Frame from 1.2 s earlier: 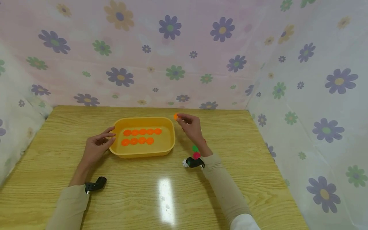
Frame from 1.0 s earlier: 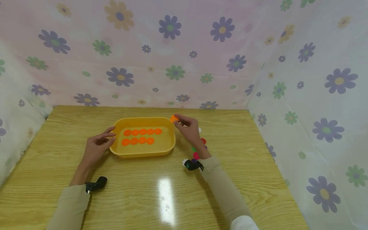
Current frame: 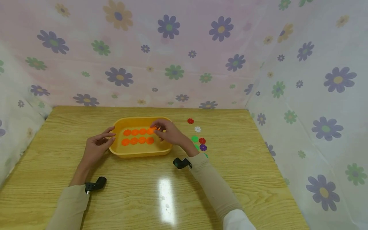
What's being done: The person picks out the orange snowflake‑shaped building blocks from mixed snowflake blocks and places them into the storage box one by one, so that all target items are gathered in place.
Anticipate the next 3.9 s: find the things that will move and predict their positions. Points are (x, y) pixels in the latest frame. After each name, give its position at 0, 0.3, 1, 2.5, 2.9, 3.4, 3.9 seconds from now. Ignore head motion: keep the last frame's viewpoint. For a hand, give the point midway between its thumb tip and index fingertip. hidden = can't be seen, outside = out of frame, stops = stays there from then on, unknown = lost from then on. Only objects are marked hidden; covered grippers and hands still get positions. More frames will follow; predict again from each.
orange snowflake block: (153, 130) (153, 136) (157, 141) stops
right hand: (155, 131) (155, 136) (160, 139) stops

